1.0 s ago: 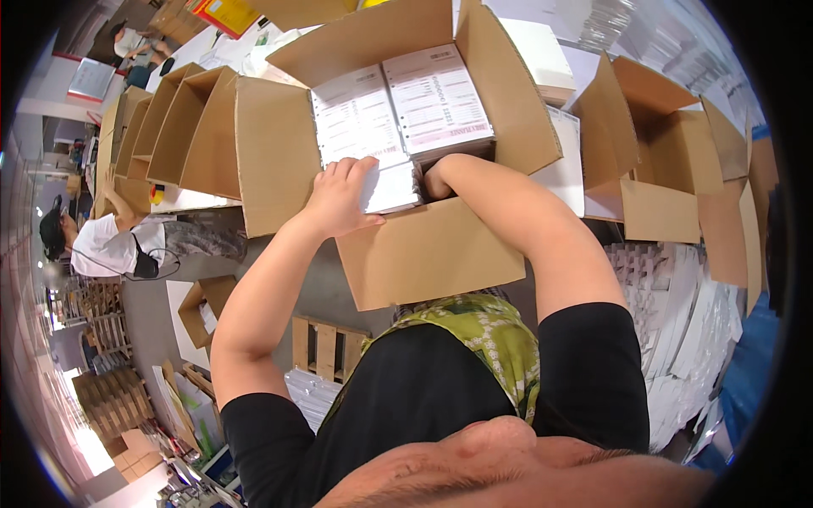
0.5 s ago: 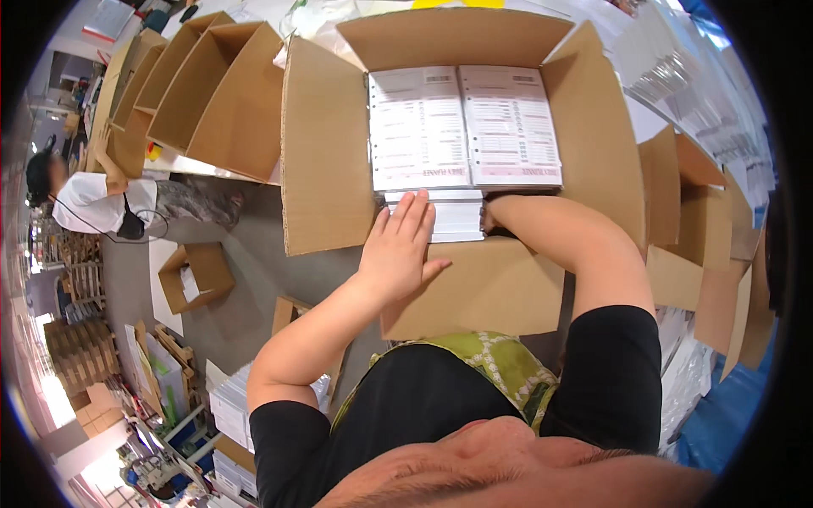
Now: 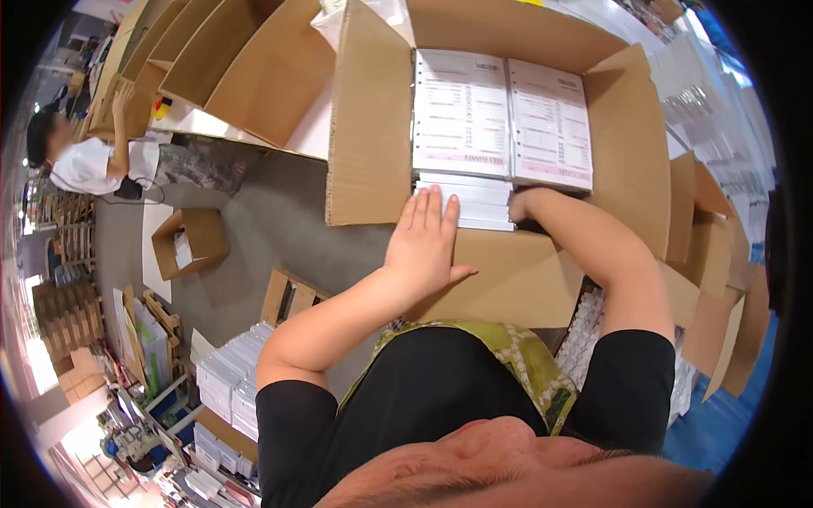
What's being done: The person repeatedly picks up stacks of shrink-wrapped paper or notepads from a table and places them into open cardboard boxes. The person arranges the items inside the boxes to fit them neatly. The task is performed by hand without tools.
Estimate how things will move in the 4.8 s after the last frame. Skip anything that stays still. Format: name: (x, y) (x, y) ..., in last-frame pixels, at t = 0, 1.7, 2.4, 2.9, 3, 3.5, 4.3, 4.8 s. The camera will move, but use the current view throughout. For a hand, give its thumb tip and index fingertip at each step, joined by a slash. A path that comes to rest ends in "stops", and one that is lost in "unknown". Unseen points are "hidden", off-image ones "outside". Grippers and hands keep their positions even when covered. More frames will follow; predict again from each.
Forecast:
stack of shrink-wrapped planner refills: (473, 203) (468, 208) (464, 205) (460, 203) (460, 202) (459, 197) (473, 201) (457, 193)
left hand: (472, 264)/(453, 193) (413, 190)/(436, 195) (432, 190)/(451, 192) (418, 197)/(427, 190) (388, 218)/(388, 199) (453, 274)/(451, 215) (463, 247)/(450, 182) (500, 239)/(470, 202)
right hand: (516, 221)/(511, 220) (487, 209)/(482, 216) (489, 227)/(481, 223) (502, 228)/(505, 223) (506, 226)/(513, 235) (489, 225)/(510, 227) (529, 205)/(526, 198) (613, 371)/(620, 349)

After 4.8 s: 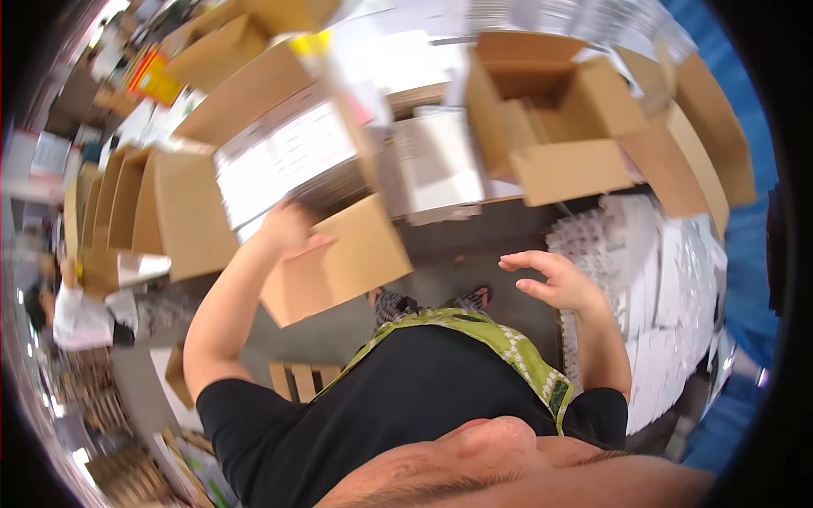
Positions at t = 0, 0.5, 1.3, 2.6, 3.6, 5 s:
stack of shrink-wrapped planner refills: hidden hidden (678, 110) (651, 129) (662, 125) (503, 353)
left hand: (328, 241)/(301, 229) (555, 251)/(560, 223) (673, 153)/(682, 124) (663, 166)/(675, 137) (665, 165)/(679, 136) (482, 358)/(430, 308)
right hand: (520, 285)/(507, 258) (693, 232)/(693, 211) (670, 121)/(667, 135) (640, 141)/(631, 144) (647, 137)/(635, 139) (528, 317)/(472, 258)

